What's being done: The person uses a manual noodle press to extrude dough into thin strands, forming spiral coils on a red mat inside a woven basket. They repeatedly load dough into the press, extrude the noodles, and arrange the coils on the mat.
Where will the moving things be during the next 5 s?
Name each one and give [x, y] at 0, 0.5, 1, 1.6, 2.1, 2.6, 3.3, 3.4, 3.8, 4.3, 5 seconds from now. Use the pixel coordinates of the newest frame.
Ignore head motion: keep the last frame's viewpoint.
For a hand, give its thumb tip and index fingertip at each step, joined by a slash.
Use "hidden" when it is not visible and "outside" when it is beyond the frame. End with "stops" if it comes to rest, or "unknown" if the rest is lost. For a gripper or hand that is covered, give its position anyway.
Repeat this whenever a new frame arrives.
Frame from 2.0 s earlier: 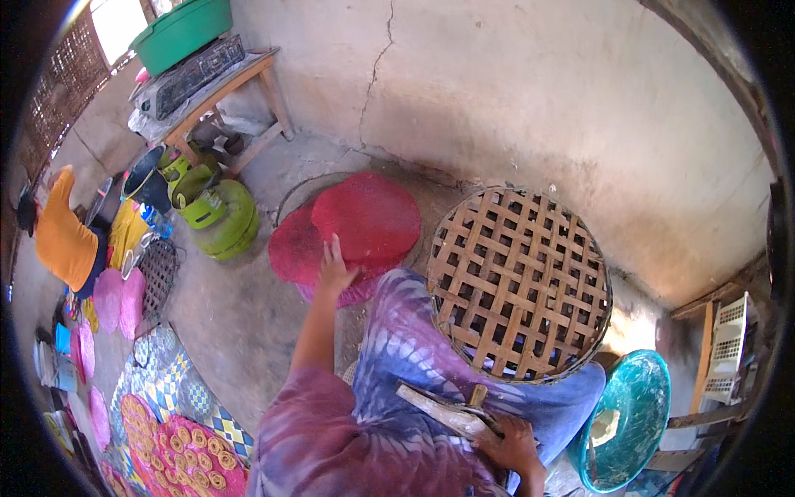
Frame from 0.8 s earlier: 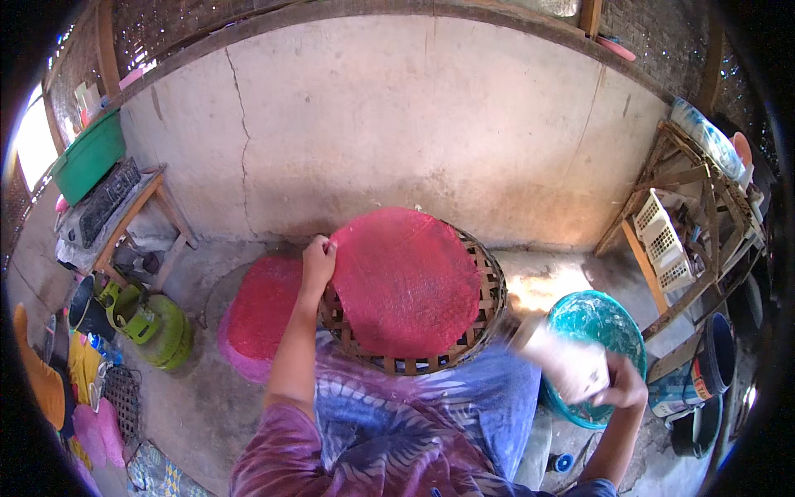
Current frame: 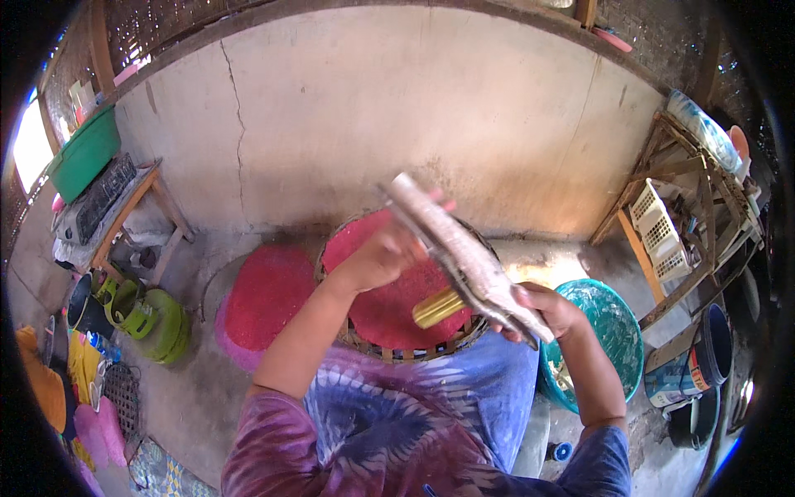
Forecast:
noodle press base with brass cylinder: [455, 288] [400, 295] [397, 291] [390, 311] [386, 310] [386, 341] [386, 392] [402, 394] [446, 322] [428, 271] [385, 197]
wooden press plunger: [466, 258] [404, 273] [400, 264] [401, 284] [392, 281] [376, 288] [386, 394] [402, 399] [436, 339] [564, 275] hidden
flat dough spatula: [571, 392] [571, 392] [571, 392] [571, 392] [571, 392] hidden hidden hidden hidden hidden [574, 367]
left hand: [421, 251]/[441, 193] [304, 221]/[329, 236] [294, 211]/[318, 228] [294, 230]/[308, 251] [283, 231]/[298, 251] [257, 215]/[274, 243] [425, 424]/[445, 396] [432, 424]/[452, 398] [446, 389]/[465, 371] [460, 275]/[463, 247] [404, 200]/[402, 161]
right hand: [520, 289]/[489, 308] [432, 264]/[442, 310] [433, 253]/[460, 300] [454, 262]/[404, 301] [429, 292]/[384, 314] [416, 309]/[404, 320] [457, 350]/[458, 368] [452, 309]/[437, 339] [416, 365]/[398, 287] [645, 274]/[631, 275] [584, 383]/[586, 384]

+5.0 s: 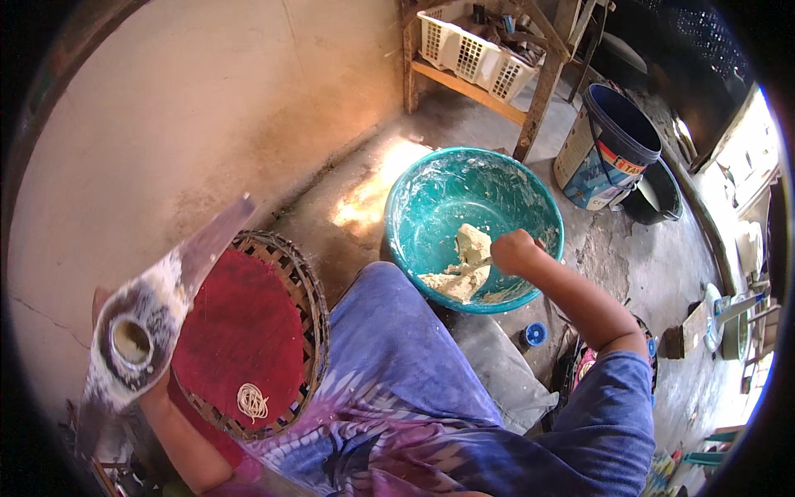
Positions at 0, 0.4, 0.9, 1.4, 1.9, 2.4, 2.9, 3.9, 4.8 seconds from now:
noodle press base with brass cylinder: [132, 339] [137, 386] [212, 343] [210, 318] [133, 333] [149, 341] [160, 319] [196, 389] [240, 368]
wooden press plunger: hidden hidden hidden [150, 409] [151, 428] [162, 434] [162, 421] [333, 355] [234, 304]
flat dough spatula: [472, 266] [454, 271] [474, 271] [184, 361] [127, 412] [96, 399] [189, 368] [488, 304] [488, 304]
left hand: [148, 318]/[111, 296] [151, 373]/[120, 353] [225, 347]/[198, 327] [222, 315]/[202, 302] [145, 324]/[126, 319] [164, 333]/[143, 328] [170, 314]/[150, 309] [210, 376]/[195, 357] [115, 444]/[102, 344]
right hand: [501, 263]/[504, 260] [472, 277]/[473, 275] [515, 262]/[503, 258] [259, 280]/[218, 274] [238, 323]/[180, 313] [248, 315]/[173, 297] [278, 349]/[246, 319] [359, 315]/[313, 371] [306, 349]/[307, 392]

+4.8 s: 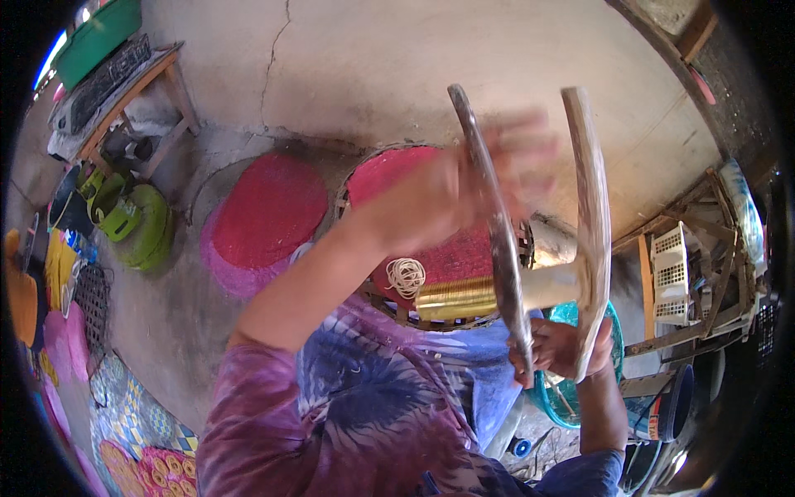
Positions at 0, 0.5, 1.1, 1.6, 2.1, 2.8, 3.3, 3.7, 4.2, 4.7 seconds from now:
noodle press base with brass cylinder: [503, 267] [457, 255] [448, 262] [439, 264] [421, 300] [377, 378] [337, 345] [299, 340] [293, 339] [306, 338]
wooden press plunger: [589, 255] [491, 227] [482, 238] [464, 238] [411, 248] [388, 416] [397, 407] [374, 398] [366, 397] [375, 397]
left hand: [508, 176]/[540, 134] [387, 138]/[428, 133] [369, 135]/[401, 138] [358, 144]/[370, 146] [257, 134]/[267, 138] [219, 284]/[291, 414] [265, 280]/[342, 418] [233, 291]/[315, 418] [229, 301]/[319, 416] [240, 297]/[332, 417]
right hand: [614, 320]/[510, 330] [529, 251]/[492, 292] [521, 270]/[493, 303] [488, 268]/[443, 272] [440, 296]/[437, 260] [480, 355]/[485, 344] [498, 296]/[499, 282] [430, 261]/[430, 257] [441, 255]/[435, 253] [434, 261]/[419, 247]

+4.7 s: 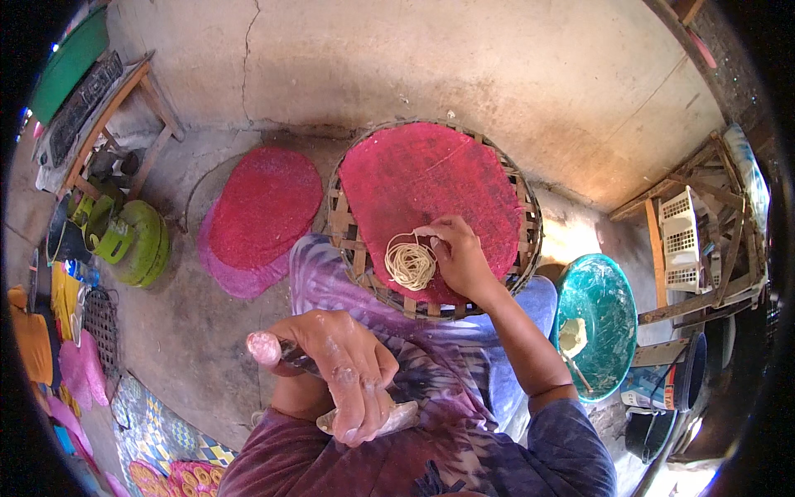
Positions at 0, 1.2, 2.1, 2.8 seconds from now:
noodle press base with brass cylinder: [304, 360] [312, 382] [377, 368] [493, 235]
wooden press plunger: [385, 416] [398, 438] [393, 401] [520, 214]
left hand: [228, 327]/[343, 437] [237, 338]/[348, 446] [147, 246]/[256, 368] [397, 113]/[442, 117]
right hand: [438, 245]/[420, 231] [447, 263]/[432, 247] [449, 391]/[415, 335] [550, 231]/[532, 275]

